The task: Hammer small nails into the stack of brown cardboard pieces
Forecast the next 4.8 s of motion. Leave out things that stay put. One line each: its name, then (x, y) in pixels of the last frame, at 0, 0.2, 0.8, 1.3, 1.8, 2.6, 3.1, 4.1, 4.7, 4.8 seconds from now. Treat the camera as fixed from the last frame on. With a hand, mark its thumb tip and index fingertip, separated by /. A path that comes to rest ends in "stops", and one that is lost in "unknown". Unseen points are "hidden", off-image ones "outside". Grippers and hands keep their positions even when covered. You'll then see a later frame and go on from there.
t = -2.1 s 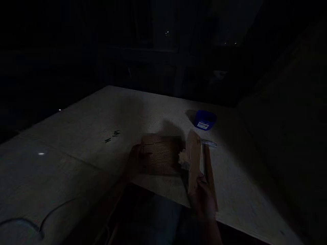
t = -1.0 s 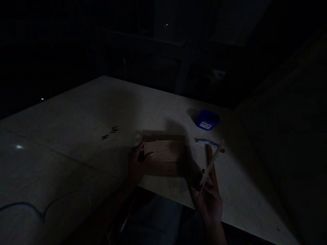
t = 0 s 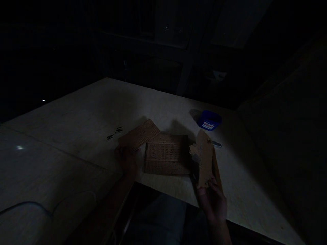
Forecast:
torn brown cardboard piece: (204, 158) (203, 157) (213, 153) (197, 150) (178, 156) (172, 164) stops
rectangular brown cardboard piece: (139, 136) (138, 136) (156, 142) (163, 149) (161, 147) (159, 151) stops
left hand: (127, 146)/(125, 142) (128, 146)/(123, 143) (148, 145)/(145, 143) (154, 151)/(149, 139) (153, 151)/(154, 144) (154, 151)/(155, 145) (154, 151)/(151, 140) (155, 153)/(155, 144) (160, 156)/(156, 143) (160, 156)/(156, 142)
right hand: (210, 180)/(211, 173) (210, 179)/(211, 174) (208, 177)/(211, 171) (199, 172)/(205, 165) (185, 176)/(190, 168) (180, 184)/(181, 174) (179, 167)/(179, 160) (167, 157)/(165, 148) (166, 161)/(167, 147) (166, 162)/(168, 146)

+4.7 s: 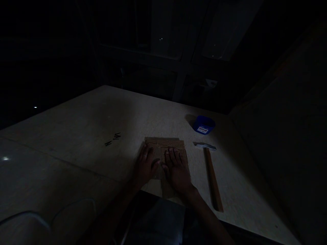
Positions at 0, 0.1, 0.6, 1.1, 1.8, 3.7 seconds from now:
wooden-handled hammer: (211, 172) (211, 172) (214, 172) (181, 163) (120, 149) (213, 169)
left hand: (158, 161)/(154, 148) (158, 161)/(154, 148) (156, 160)/(154, 148) (151, 159)/(152, 150) (75, 145)/(78, 142) (150, 158)/(146, 149)
right hand: (164, 166)/(165, 152) (164, 167)/(165, 151) (206, 162)/(207, 159) (176, 148)/(173, 145) (123, 138)/(126, 141) (207, 163)/(204, 163)

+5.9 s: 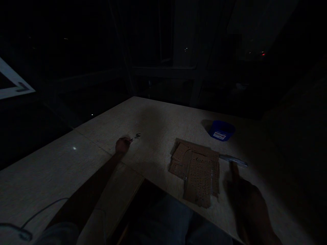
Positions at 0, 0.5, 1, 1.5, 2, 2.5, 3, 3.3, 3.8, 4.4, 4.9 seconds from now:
wooden-handled hammer: hidden (245, 192) (249, 191) (247, 194) (246, 196) (249, 194) (216, 181) (216, 183) stops
small dark nail: hidden hidden hidden (205, 154) (206, 153) (203, 154) (198, 151) (208, 156) stops

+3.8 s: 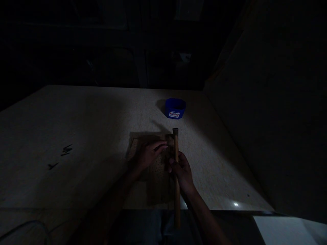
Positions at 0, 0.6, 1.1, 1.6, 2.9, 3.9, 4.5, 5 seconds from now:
wooden-handled hammer: (177, 174) (177, 173) (177, 175) (178, 175) (178, 176) (197, 183) (194, 184) (191, 185)
right hand: (171, 158)/(172, 155) (171, 159)/(172, 156) (170, 160)/(173, 156) (171, 161)/(174, 156) (170, 162)/(173, 158) (187, 165)/(180, 159) unknown

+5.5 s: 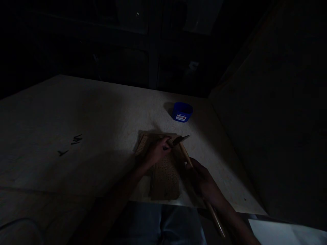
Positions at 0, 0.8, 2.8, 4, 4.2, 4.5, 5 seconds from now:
wooden-handled hammer: (196, 179) (185, 184) (192, 190) (189, 184) stops
small dark nail: hidden hidden (61, 155) (172, 146) stops
left hand: (170, 149)/(171, 139) (170, 147)/(172, 140) (57, 157)/(62, 156) (169, 146)/(171, 144) stops
right hand: (186, 165)/(180, 159) (185, 171)/(179, 165) (189, 176)/(184, 172) (187, 171)/(183, 167) stops

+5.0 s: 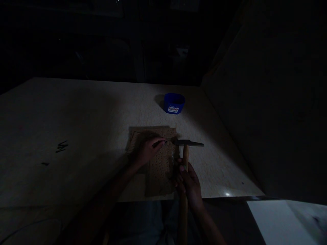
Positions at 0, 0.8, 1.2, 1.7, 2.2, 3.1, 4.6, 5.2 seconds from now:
wooden-handled hammer: (184, 177) (184, 177) (193, 173) (186, 169) (189, 169) (180, 172) (178, 177) (182, 175)
left hand: (163, 142)/(166, 140) (163, 143)/(165, 139) (163, 143)/(164, 139) (162, 144)/(162, 137) (163, 143)/(162, 140) (162, 142)/(163, 137) (165, 143)/(165, 134) (133, 143)/(135, 135)
right hand: (181, 165)/(178, 161) (177, 167)/(175, 161) (185, 161)/(180, 154) (177, 160)/(171, 152) (178, 158)/(172, 150) (177, 159)/(172, 156) (175, 165)/(173, 160) (179, 166)/(176, 161)

